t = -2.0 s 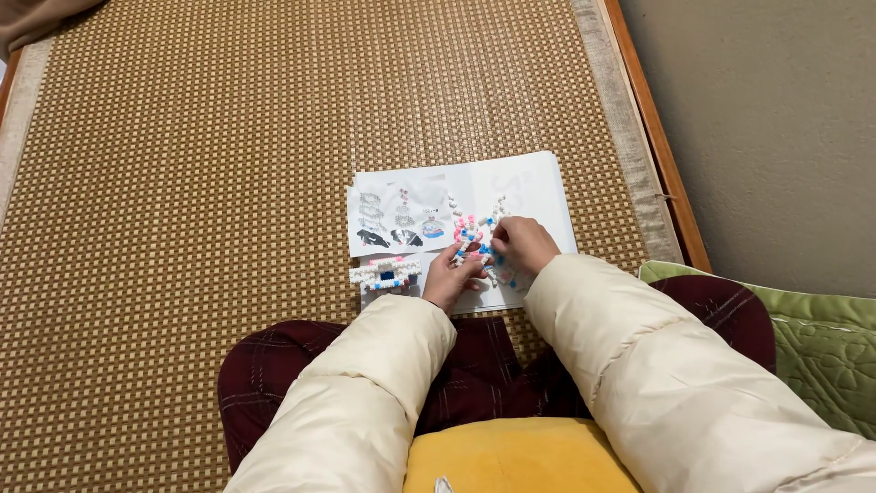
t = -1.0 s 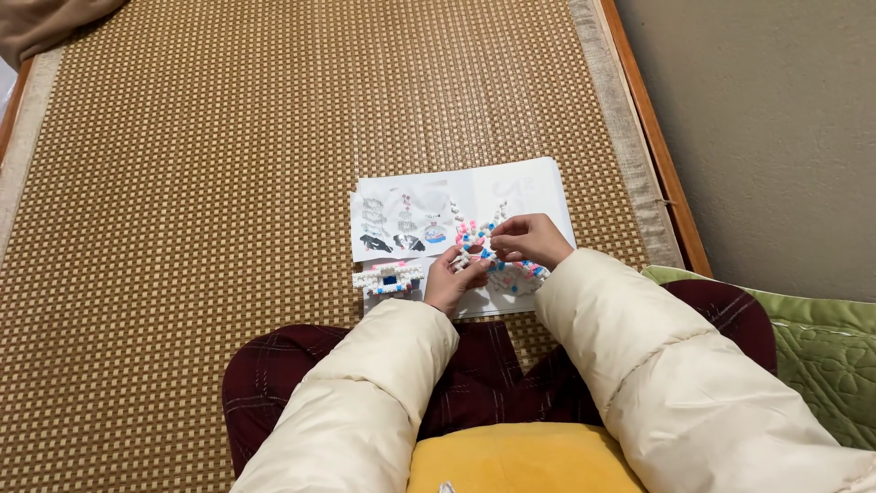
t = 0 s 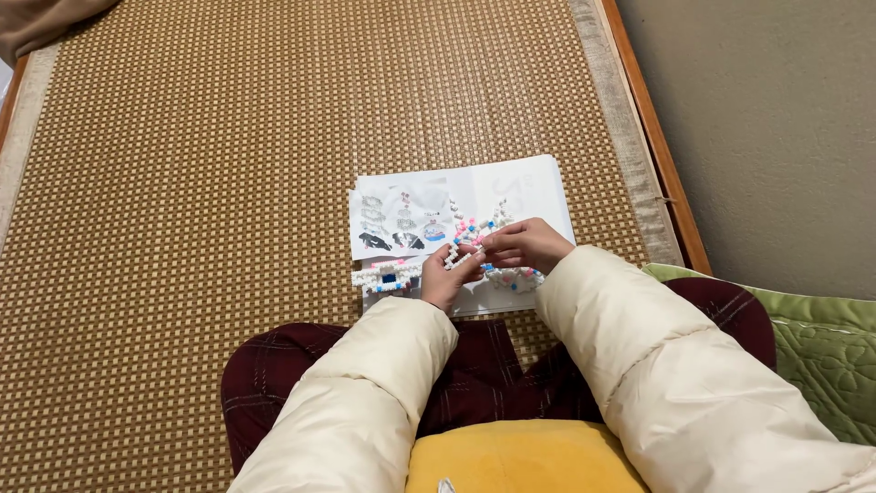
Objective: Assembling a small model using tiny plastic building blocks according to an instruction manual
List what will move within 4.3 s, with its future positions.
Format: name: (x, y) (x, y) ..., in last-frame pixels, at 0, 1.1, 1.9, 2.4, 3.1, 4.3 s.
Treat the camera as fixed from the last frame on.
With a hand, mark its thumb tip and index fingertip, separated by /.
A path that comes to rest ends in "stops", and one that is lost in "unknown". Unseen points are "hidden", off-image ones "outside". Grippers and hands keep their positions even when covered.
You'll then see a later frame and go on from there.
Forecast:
right hand: (487, 245)/(488, 245) (488, 246)/(485, 243) (486, 246)/(484, 241) (485, 246)/(484, 241) (481, 250)/(482, 238) (510, 247)/(502, 240)

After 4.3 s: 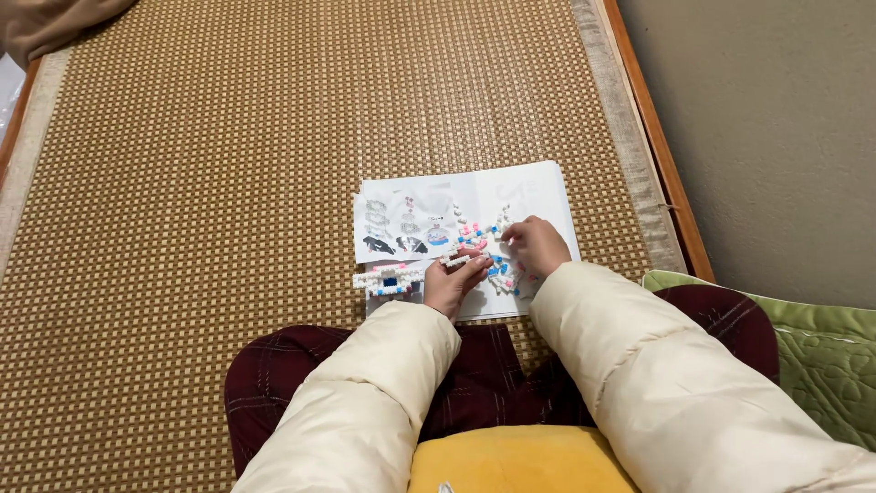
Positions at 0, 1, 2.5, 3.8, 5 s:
right hand: (514, 250)/(506, 242) (517, 246)/(518, 241) (490, 246)/(491, 244) stops

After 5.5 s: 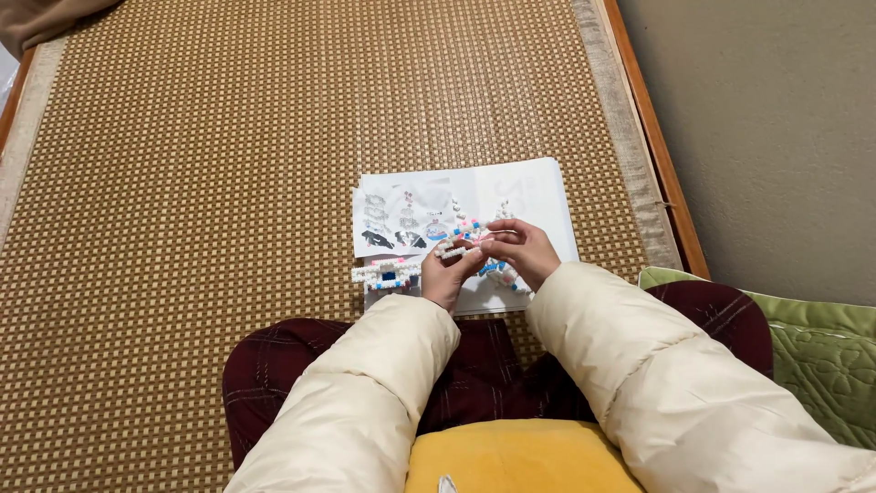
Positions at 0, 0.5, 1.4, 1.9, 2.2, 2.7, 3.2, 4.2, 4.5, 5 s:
tiny white building block: hidden hidden hidden hidden (504, 224) (490, 236) (486, 236) (484, 238) hidden hidden
right hand: (481, 247)/(488, 230) (489, 239)/(496, 226) (504, 217)/(500, 208) (506, 208)/(510, 207) (504, 207)/(503, 211) (498, 236)/(501, 232) (492, 233)/(493, 234) stops

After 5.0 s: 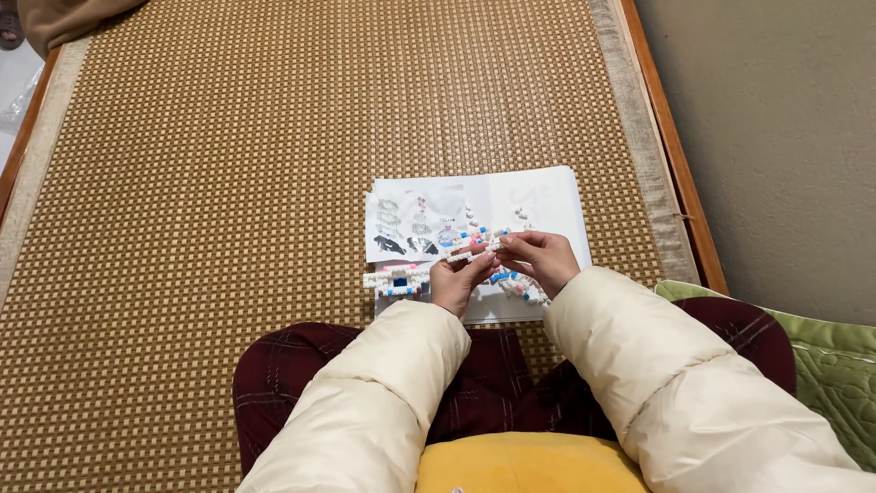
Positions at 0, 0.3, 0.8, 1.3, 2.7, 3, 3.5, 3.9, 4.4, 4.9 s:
right hand: (502, 242)/(503, 241) (503, 242)/(504, 240) (502, 241)/(504, 240) (506, 242)/(507, 241) (540, 260)/(541, 238) (534, 255)/(537, 246) (529, 253)/(535, 248) (539, 240)/(542, 241) (515, 248)/(517, 237) (508, 247)/(510, 239)

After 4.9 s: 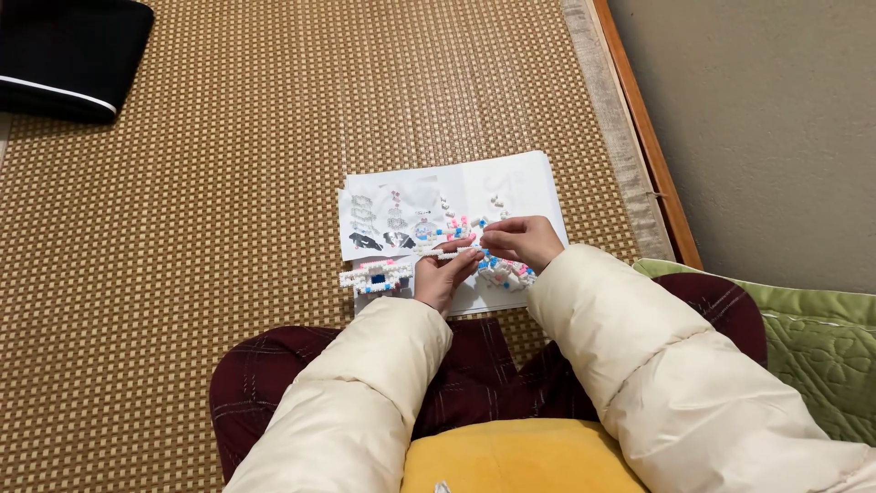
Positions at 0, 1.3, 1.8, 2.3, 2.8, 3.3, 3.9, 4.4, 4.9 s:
flat white building-block frame assembly: (442, 251) (441, 246) (442, 247) (441, 247) (441, 248) (445, 248) (446, 248) (464, 252) (495, 238)
left hand: (476, 252)/(469, 241) (470, 249)/(460, 243) (470, 249)/(459, 245) (470, 248)/(460, 244) (472, 250)/(461, 244) (472, 251)/(462, 246) (475, 250)/(456, 243) (490, 276)/(475, 256) (447, 238)/(463, 236)

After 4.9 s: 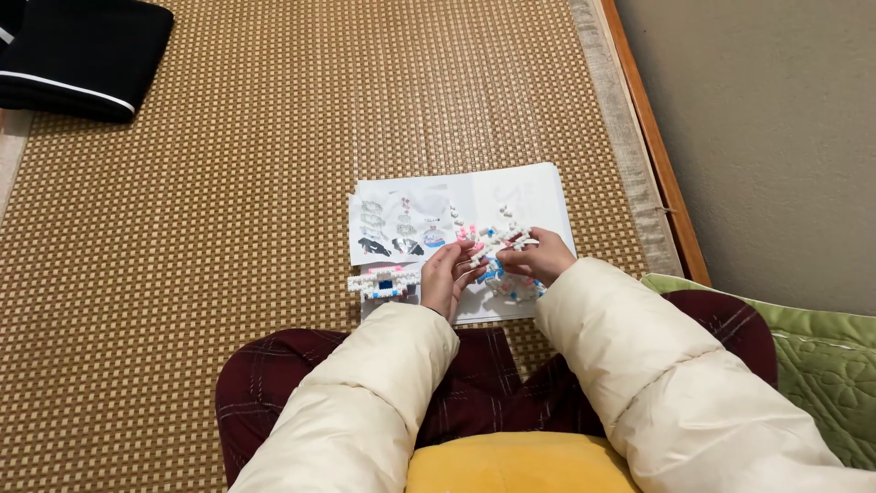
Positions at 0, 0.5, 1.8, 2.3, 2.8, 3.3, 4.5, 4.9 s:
flat white building-block frame assembly: (502, 246) (501, 248) (473, 238) (473, 238) (473, 238) (473, 238) (470, 228) (470, 228)
tiny white building block: hidden hidden hidden (505, 238) (498, 253) (490, 258) (479, 255) (479, 256)
left hand: (455, 246)/(471, 244) (465, 248)/(474, 248) (482, 267)/(472, 264) (483, 269)/(474, 266) (483, 270)/(473, 267) (484, 269)/(473, 265) (474, 262)/(466, 252) (473, 261)/(466, 253)
right hand: (498, 258)/(509, 242) (500, 257)/(514, 239) (514, 249)/(519, 245) (510, 245)/(515, 238) (503, 262)/(507, 253) (497, 262)/(497, 258) (483, 256)/(483, 254) (485, 256)/(484, 253)

